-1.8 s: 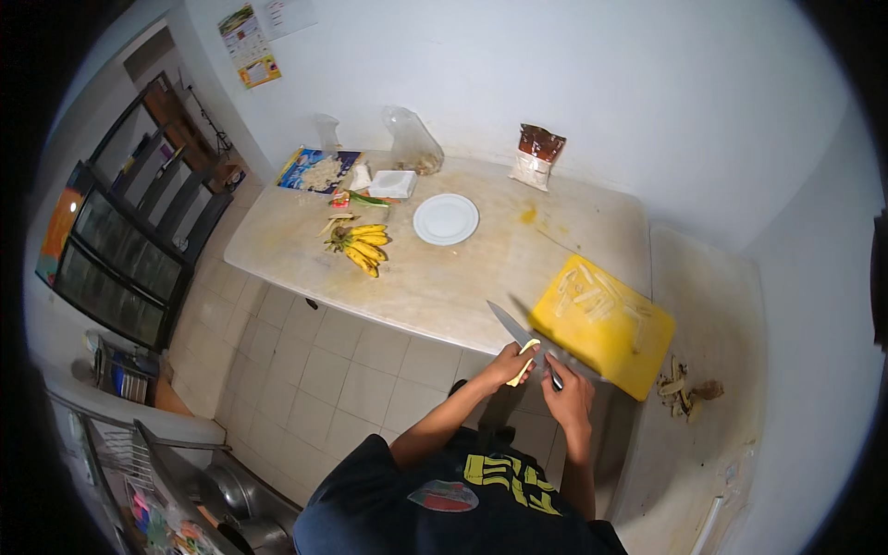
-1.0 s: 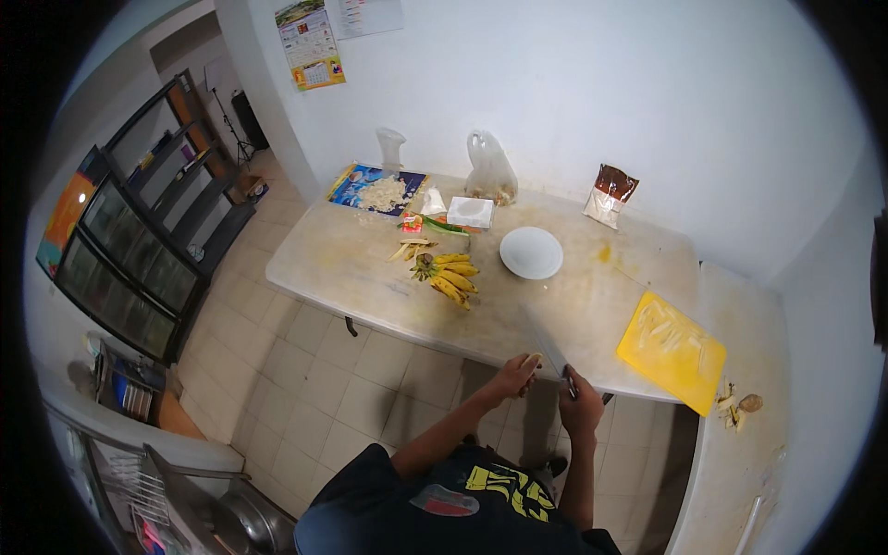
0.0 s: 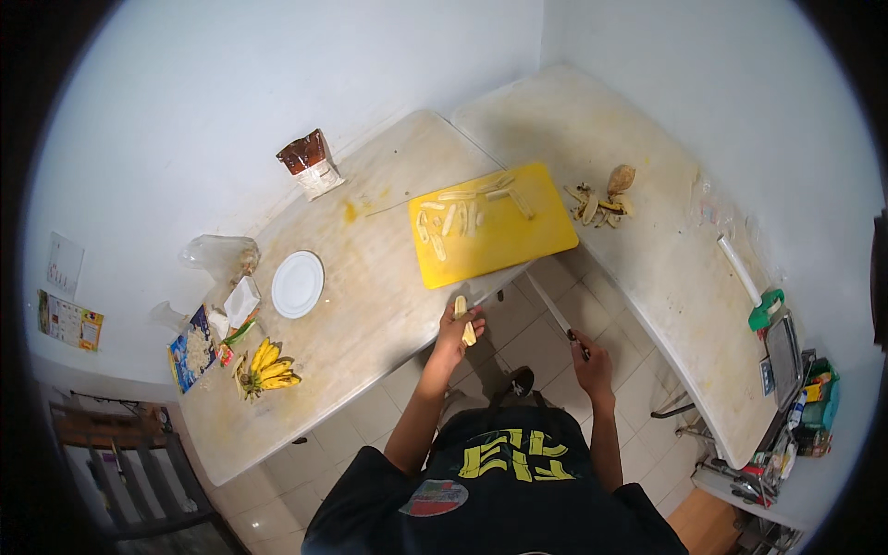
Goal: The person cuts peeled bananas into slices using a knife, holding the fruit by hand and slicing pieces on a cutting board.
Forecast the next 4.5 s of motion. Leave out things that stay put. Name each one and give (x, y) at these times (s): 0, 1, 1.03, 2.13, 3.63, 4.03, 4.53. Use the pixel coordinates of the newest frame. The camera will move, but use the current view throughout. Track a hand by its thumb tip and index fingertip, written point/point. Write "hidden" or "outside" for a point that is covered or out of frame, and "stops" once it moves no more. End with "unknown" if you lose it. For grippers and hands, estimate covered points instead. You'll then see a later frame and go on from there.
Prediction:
large kitchen knife: (558, 315) (541, 249) (538, 248) (536, 249) (575, 235) (556, 237) (558, 224)
thick peeled banana half: (465, 322) (459, 243) stops
short peeled banana slice: (461, 308) hidden hidden (426, 254) stops
left hand: (473, 310)/(465, 300) (468, 265)/(461, 264) (467, 265)/(458, 262) (435, 268)/(420, 264) (517, 216)/(503, 205) (508, 201)/(513, 202) (503, 188)/(509, 190)
right hand: (575, 344)/(573, 332) (568, 267)/(564, 261) (566, 266)/(561, 259) (565, 264)/(558, 257) (590, 262)/(589, 253) (577, 263)/(573, 253) (575, 252)/(570, 241)

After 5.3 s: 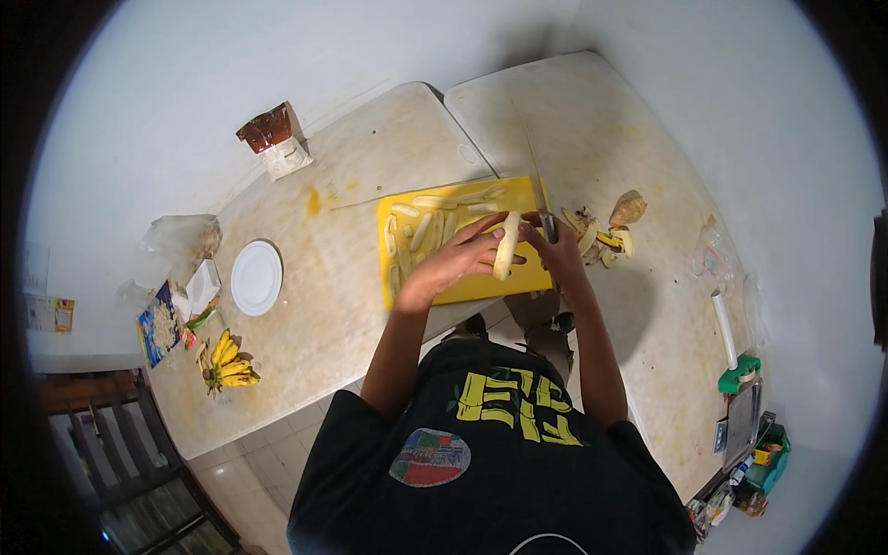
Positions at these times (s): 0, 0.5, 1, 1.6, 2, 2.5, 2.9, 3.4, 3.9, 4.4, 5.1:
large kitchen knife: (542, 204) (498, 172) (504, 144) (499, 159) (494, 246) (487, 242) (485, 240) (487, 242) (481, 245) (480, 241) (474, 234)
peeled banana: (506, 246) (499, 248) (498, 232) (483, 209) (466, 193) (477, 194) (475, 195) (477, 197) (474, 201) (467, 198) (469, 196)
left hand: (501, 230)/(509, 218) (481, 224)/(498, 213) (451, 190)/(521, 171) (441, 179)/(495, 157) (428, 167)/(462, 150) (456, 161)/(473, 149) (473, 167)/(471, 145) (473, 168)/(473, 142) (469, 168)/(471, 140) (439, 165)/(464, 143) (446, 164)/(472, 143)
right hand: (523, 226)/(528, 227) (499, 235)/(507, 229) (500, 216)/(512, 218) (522, 215)/(537, 206) (537, 277)/(560, 275) (537, 267)/(563, 264) (534, 267)/(566, 262) (536, 267)/(569, 263) (533, 270)/(566, 264) (532, 266)/(564, 260) (527, 261)/(561, 255)

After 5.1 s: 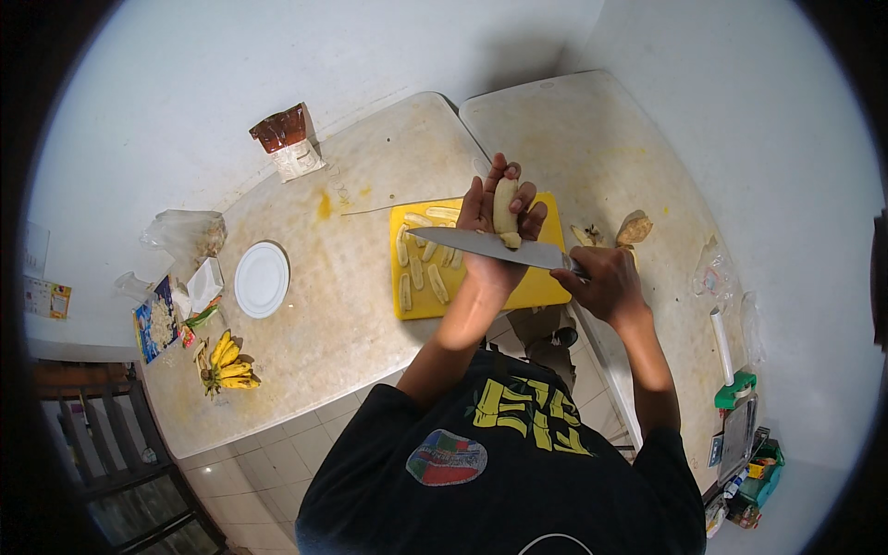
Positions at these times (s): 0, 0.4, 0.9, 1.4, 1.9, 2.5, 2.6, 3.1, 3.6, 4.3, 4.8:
large kitchen knife: (495, 248) (494, 246) (494, 244) (496, 242) (498, 240) (492, 232) (491, 232) (488, 224) (487, 217) stops
left hand: (476, 178)/(503, 159) (474, 180)/(501, 163) (479, 181)/(499, 164) (491, 175)/(502, 163) (493, 177)/(504, 167) (488, 177)/(498, 168) (483, 178)/(497, 169) (472, 180)/(497, 173) (469, 178)/(493, 173) (464, 179)/(489, 168) (467, 178)/(487, 181)
right hand: (547, 277)/(578, 272) (546, 274)/(578, 270) (546, 271)/(579, 266) (548, 269)/(581, 263) (549, 267)/(581, 261) (544, 262)/(579, 257) (542, 261)/(576, 255) (538, 254)/(572, 250) stops

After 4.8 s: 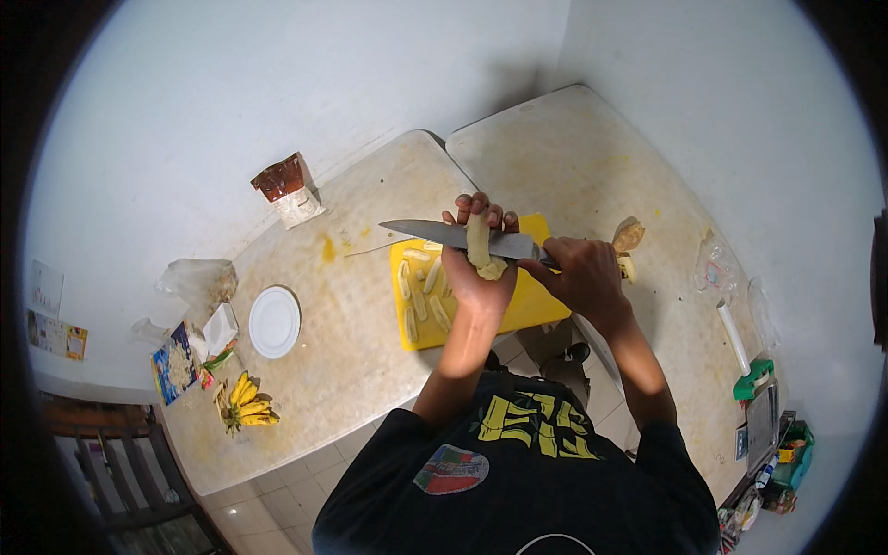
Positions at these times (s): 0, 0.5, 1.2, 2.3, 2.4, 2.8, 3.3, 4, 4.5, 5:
large kitchen knife: (469, 240) (478, 225) (491, 206) (507, 206) (518, 202) (535, 288) (555, 306) (539, 310) (521, 328) (519, 325)
peeled banana: (479, 244) (478, 245) (486, 229) (492, 232) (489, 238) (480, 301) (495, 284) stops
thin peeled banana slice: hidden hidden hidden hidden hidden hidden (482, 301) (461, 323) (450, 318) (445, 318)
left hand: (445, 210)/(462, 211) (454, 214)/(467, 205) (481, 234)/(481, 187) (491, 234)/(490, 221) (487, 240)/(486, 228) (475, 299)/(477, 292) (483, 281)/(489, 277) (464, 306)/(461, 298) (457, 310)/(452, 304) (451, 313)/(448, 307)
right hand: (519, 267)/(557, 266) (521, 253)/(557, 257) (527, 234)/(563, 240) (536, 232)/(561, 228) (542, 232)/(566, 230) (554, 308)/(568, 319) (568, 336)/(573, 351) (554, 338)/(562, 353) (538, 343)/(549, 351) (542, 344)/(551, 351)

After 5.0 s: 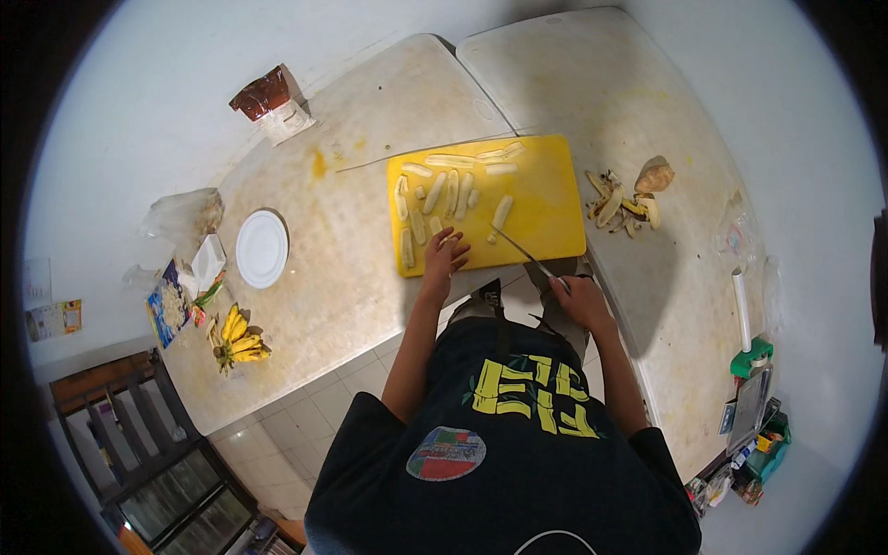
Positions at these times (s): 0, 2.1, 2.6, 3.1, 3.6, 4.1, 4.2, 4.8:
large kitchen knife: (529, 257) (485, 278) (490, 269) (491, 267) (503, 273) (505, 277) (508, 283) (518, 281)
thin peeled banana slice: (447, 241) (454, 238) (459, 238) (460, 238) (467, 239) stops
left hand: (454, 237)/(451, 229) (402, 234)/(441, 208) (408, 247)/(446, 222) (420, 255)/(450, 247) (460, 271)/(454, 242) (453, 248)/(433, 225) (450, 246)/(432, 222) (446, 247)/(437, 229)
right hand: (551, 282)/(560, 289) (512, 301)/(526, 296) (509, 291)/(525, 286) (511, 286)/(529, 286) (519, 293)/(536, 295) (525, 303)/(537, 312) (526, 306)/(537, 318) (537, 309)/(545, 327)

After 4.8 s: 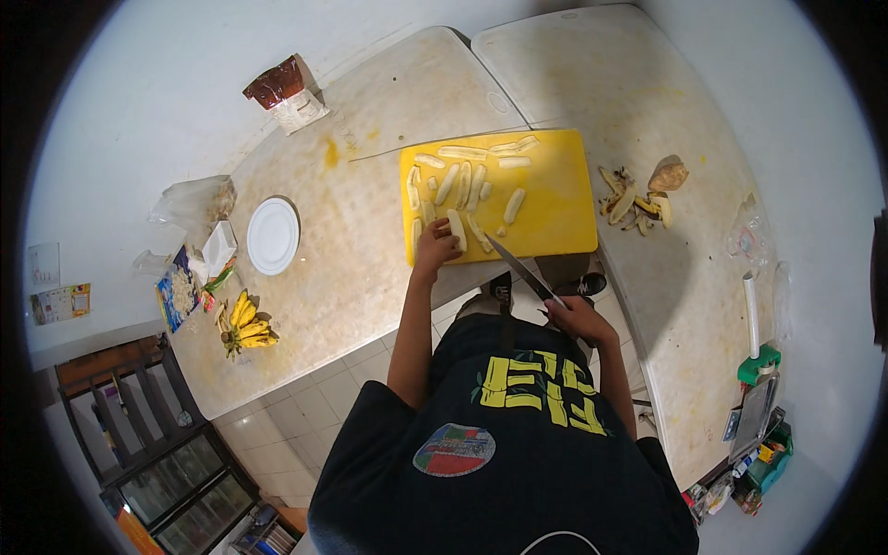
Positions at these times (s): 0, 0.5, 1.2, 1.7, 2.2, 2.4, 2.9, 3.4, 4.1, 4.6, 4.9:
large kitchen knife: (527, 275) (540, 258) (586, 258) (576, 252) (573, 249) (572, 248) (568, 245) (567, 242) stops
thick peeled banana half: (457, 230) (487, 222) (565, 223) stops
left hand: (456, 239)/(448, 221) (487, 238)/(484, 219) (549, 222)/(558, 206) (545, 229)/(550, 216) stops
right hand: (545, 303)/(553, 322) (554, 292)/(555, 301) (580, 295)/(594, 271) (571, 287)/(585, 262) (567, 286)/(581, 262) (566, 285)/(579, 261) (562, 281)/(576, 258) (560, 278)/(573, 254) stops

